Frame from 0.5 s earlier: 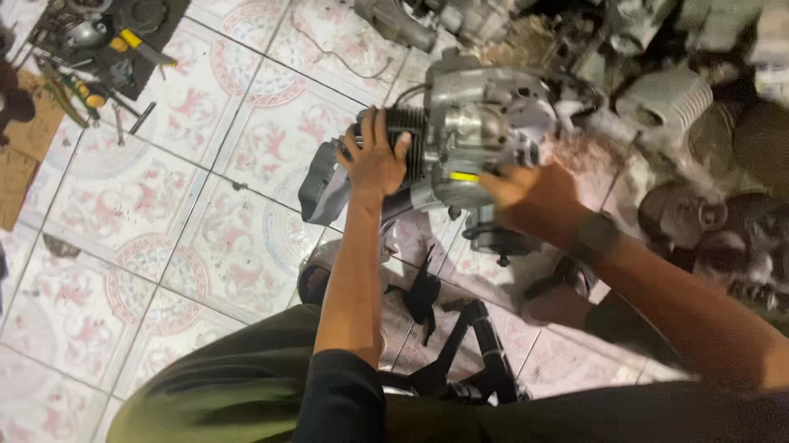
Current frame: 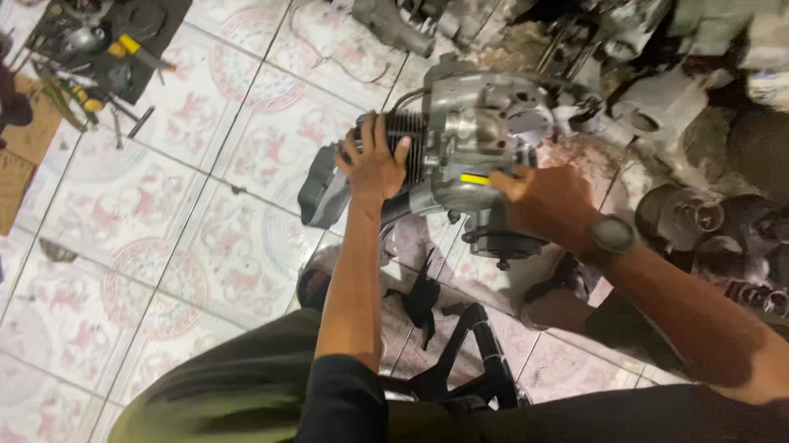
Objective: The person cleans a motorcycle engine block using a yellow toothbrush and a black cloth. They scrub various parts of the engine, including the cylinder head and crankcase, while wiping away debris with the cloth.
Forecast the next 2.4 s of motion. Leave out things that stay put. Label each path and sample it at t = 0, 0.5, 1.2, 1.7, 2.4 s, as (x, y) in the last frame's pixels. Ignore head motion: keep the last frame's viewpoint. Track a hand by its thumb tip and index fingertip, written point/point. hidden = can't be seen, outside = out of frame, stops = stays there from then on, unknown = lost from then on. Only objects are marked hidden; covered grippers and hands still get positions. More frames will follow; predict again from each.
yellow toothbrush: (477, 180) (478, 178) (448, 165) (454, 167) (470, 173)
right hand: (518, 198)/(500, 183) (500, 179)/(497, 180) (482, 182)/(480, 181) (485, 185)/(478, 185) (491, 179)/(492, 170)

